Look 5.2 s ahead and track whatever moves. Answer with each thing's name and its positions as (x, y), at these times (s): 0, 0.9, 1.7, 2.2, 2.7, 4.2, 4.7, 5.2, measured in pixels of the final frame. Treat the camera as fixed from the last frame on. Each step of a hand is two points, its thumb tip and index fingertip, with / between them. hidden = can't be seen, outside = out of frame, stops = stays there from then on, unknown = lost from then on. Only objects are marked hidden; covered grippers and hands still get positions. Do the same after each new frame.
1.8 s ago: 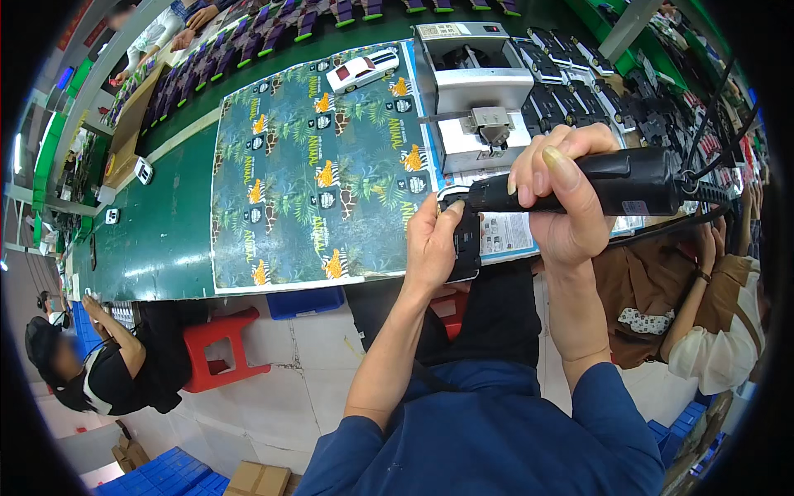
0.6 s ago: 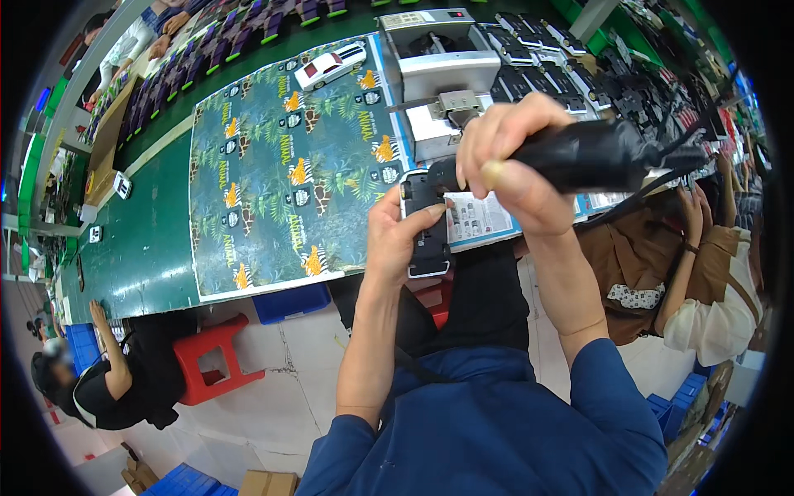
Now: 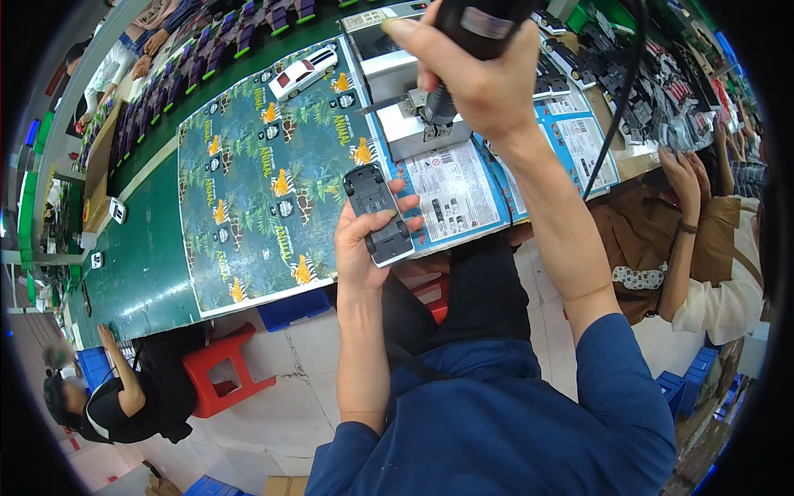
black electric screwdriver: (471, 31) (488, 179) (476, 177) (578, 175) (613, 162) (470, 74) (370, 54) (553, 148)
white toy car with black underside: (378, 215) (368, 222) (359, 217) (254, 207) (126, 238) hidden hidden hidden
white toy car with black underside: (512, 172) (512, 172) (512, 172) (512, 172) (512, 172) (363, 223) (265, 201) (417, 233)
left hand: (385, 218)/(383, 179) (390, 210)/(374, 173) (376, 203)/(375, 172) (321, 212)/(302, 162) (293, 223)/(267, 197) (380, 181)/(371, 165) (273, 166)/(271, 158) (425, 194)/(424, 180)
right hand: (388, 29)/(422, 51) (420, 189)/(428, 183) (404, 230)/(422, 196) (569, 186)/(563, 157) (604, 158)/(599, 150) (438, 28)/(443, 38) outside (561, 118)/(527, 113)

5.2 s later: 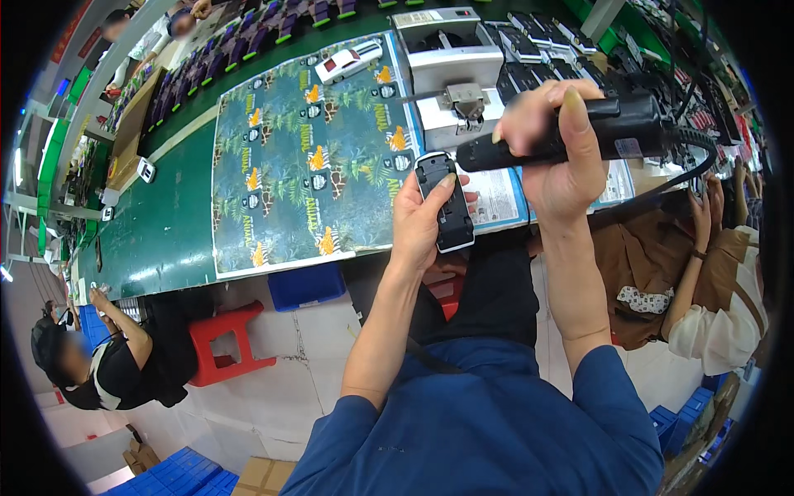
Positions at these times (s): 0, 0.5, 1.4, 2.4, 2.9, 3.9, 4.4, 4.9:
black electric screwdriver: (571, 134) (567, 126) (484, 26) (512, 114) (536, 99) (532, 132) (513, 142) (522, 160)
white toy car with black underside: (444, 202) (440, 198) (442, 187) (436, 188) (428, 189) (403, 181) (400, 180) (373, 184)
left hand: (451, 179)/(451, 166) (447, 181)/(447, 169) (440, 174)/(444, 166) (450, 183)/(450, 168) (433, 174)/(438, 163) (418, 193)/(400, 152) (418, 194)/(412, 155) (421, 194)/(414, 152)
right hand: (578, 108)/(550, 103) (561, 101)/(544, 91) (424, 20)/(443, 38) (436, 139)/(454, 128) (493, 98)/(494, 89) (515, 117)/(498, 117) (455, 168)/(470, 153) (524, 195)/(500, 163)

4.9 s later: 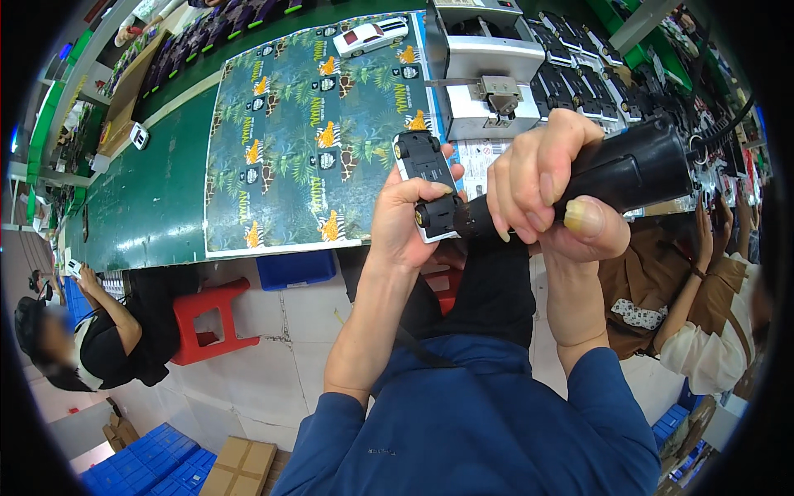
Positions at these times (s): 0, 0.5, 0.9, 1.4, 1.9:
black electric screwdriver: (583, 180) (629, 194) (612, 178) (681, 214) (686, 228)
white toy car with black underside: (428, 185) (269, 170) (148, 205) (111, 206) (111, 206)
left hand: (439, 191)/(433, 146) (379, 171)/(363, 117) (228, 206)/(194, 163) (492, 188)/(488, 162) (587, 175)/(564, 152)
right hand: (585, 219)/(555, 177) (674, 205)/(651, 173) (654, 168)/(637, 153) (718, 227)/(695, 200) (706, 226)/(692, 207)

